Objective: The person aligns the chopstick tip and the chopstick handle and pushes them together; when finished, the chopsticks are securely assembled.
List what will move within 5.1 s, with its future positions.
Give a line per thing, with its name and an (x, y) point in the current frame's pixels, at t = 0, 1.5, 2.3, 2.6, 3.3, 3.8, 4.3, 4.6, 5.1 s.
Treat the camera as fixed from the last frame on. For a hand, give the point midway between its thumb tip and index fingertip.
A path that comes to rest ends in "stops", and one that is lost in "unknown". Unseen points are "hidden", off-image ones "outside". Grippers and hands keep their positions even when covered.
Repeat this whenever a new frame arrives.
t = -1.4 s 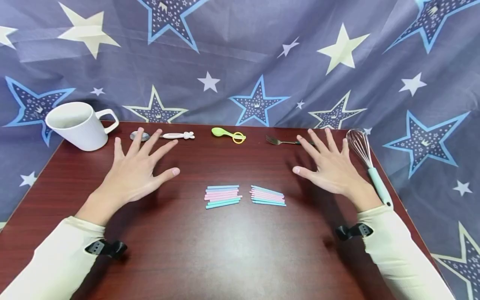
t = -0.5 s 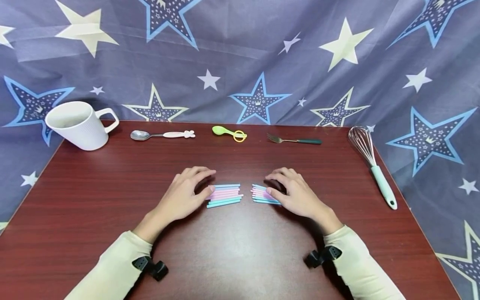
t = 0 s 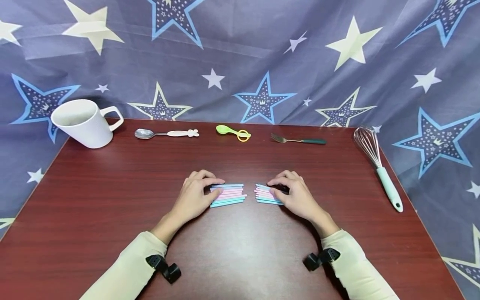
blue chopstick handle: (227, 186) (222, 178) (225, 174) (227, 176) (228, 179) stops
blue chopstick tip: (267, 187) (270, 178) (263, 176) (261, 176) (261, 178) stops
left hand: (219, 186) (213, 178) (217, 174) (218, 176) (220, 179) stops
right hand: (264, 188) (266, 178) (257, 177) (255, 178) (254, 179) stops

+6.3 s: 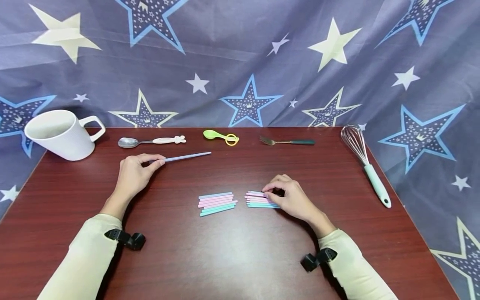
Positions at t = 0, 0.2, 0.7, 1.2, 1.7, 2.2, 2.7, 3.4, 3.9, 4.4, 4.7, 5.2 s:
blue chopstick handle: (169, 159) (166, 158) (162, 157) stops
blue chopstick tip: (198, 154) (193, 152) (190, 150) stops
blue chopstick handle: (215, 195) (215, 195) (215, 195) (215, 195) (215, 195) (215, 195) (216, 195) (215, 196) (215, 193) (215, 186) stops
blue chopstick tip: (259, 193) (259, 193) (259, 193) (259, 193) (259, 193) (259, 193) (260, 193) (261, 194) (261, 192) (260, 184) (256, 182) (253, 183)
left hand: (161, 159) (157, 158) (153, 157) (151, 154) (191, 176) (209, 192) (210, 196) (209, 195) (208, 193) (208, 187) stops
right hand: (259, 193) (259, 194) (259, 194) (259, 194) (260, 193) (259, 193) (259, 194) (260, 194) (260, 192) (256, 184) (251, 183) (249, 184)

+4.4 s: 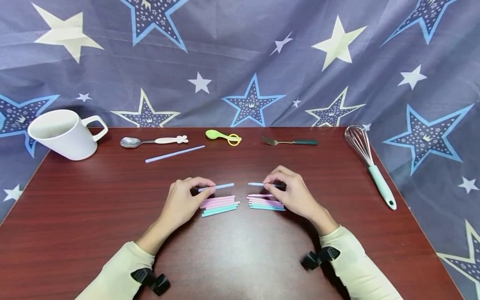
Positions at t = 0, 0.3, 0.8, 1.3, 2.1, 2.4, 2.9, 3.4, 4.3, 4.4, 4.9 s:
blue chopstick handle: (217, 187) (219, 184) (221, 186) (222, 187) (224, 189) (224, 189) (222, 186) (194, 174) (170, 166) (168, 167) (165, 166)
blue chopstick tip: (263, 184) (258, 183) (256, 184) (255, 185) (253, 187) (252, 188) (254, 185) (227, 169) (200, 157) (198, 158) (195, 157)
left hand: (211, 187) (212, 185) (214, 187) (215, 188) (216, 191) (216, 191) (210, 187) (181, 175) (159, 168) (157, 168) (153, 167)
right hand: (259, 185) (253, 183) (252, 185) (250, 186) (248, 188) (247, 188) (250, 184) (255, 183) (260, 194) stops

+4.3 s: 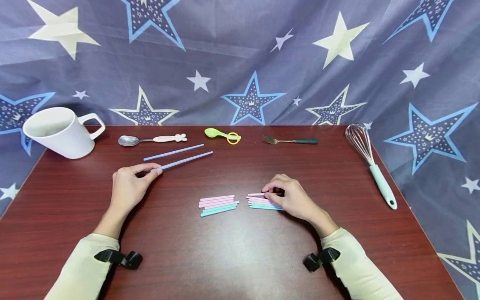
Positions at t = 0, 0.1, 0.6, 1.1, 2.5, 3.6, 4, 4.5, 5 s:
pink chopstick handle: (217, 197) (217, 197) (217, 197) (217, 197) (217, 197) (216, 197) (216, 196) (213, 191) (213, 180)
pink chopstick tip: (260, 194) (261, 193) (261, 192) hidden (262, 192) (262, 191) (262, 192) (263, 189) (265, 177)
left hand: (157, 167) (156, 167) (152, 167) (151, 165) (190, 175) (208, 198) (208, 196) (205, 191) (205, 180)

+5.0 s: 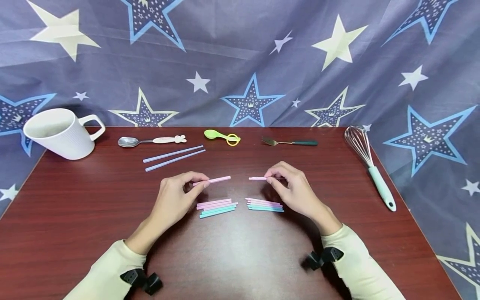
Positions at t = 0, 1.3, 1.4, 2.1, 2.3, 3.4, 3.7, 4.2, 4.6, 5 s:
pink chopstick handle: (212, 181) (219, 185) (220, 184) (221, 188) (221, 188) (223, 191) (224, 192) (217, 191) (191, 182) (175, 172)
pink chopstick tip: (264, 178) (256, 181) (256, 182) (254, 186) (254, 186) (253, 187) (254, 188) (252, 187) (228, 177) (208, 162)
left hand: (204, 182) (211, 185) (211, 186) (214, 189) (214, 190) (218, 194) (219, 194) (202, 192) (178, 183) (164, 174)
right hand: (261, 179) (251, 182) (251, 182) (248, 187) (247, 187) (246, 188) (247, 189) (246, 189) (256, 189) (258, 199)

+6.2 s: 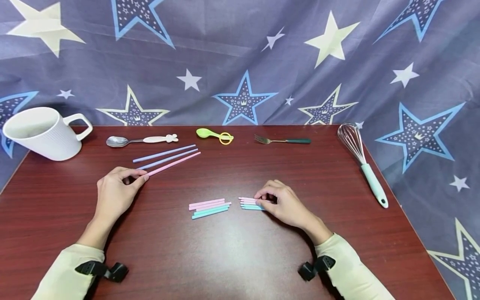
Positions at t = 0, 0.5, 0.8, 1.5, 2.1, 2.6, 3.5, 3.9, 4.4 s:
pink chopstick handle: (206, 203) (206, 203) (206, 203) (206, 203) (206, 203) (205, 204) (203, 202) (199, 193) (198, 180)
pink chopstick tip: (252, 199) (252, 199) (252, 199) (252, 199) (253, 200) (253, 199) (254, 200) (258, 194) (254, 183)
left hand: (143, 174) (143, 174) (142, 173) (192, 197) (198, 204) (197, 205) (195, 202) (191, 195) (190, 182)

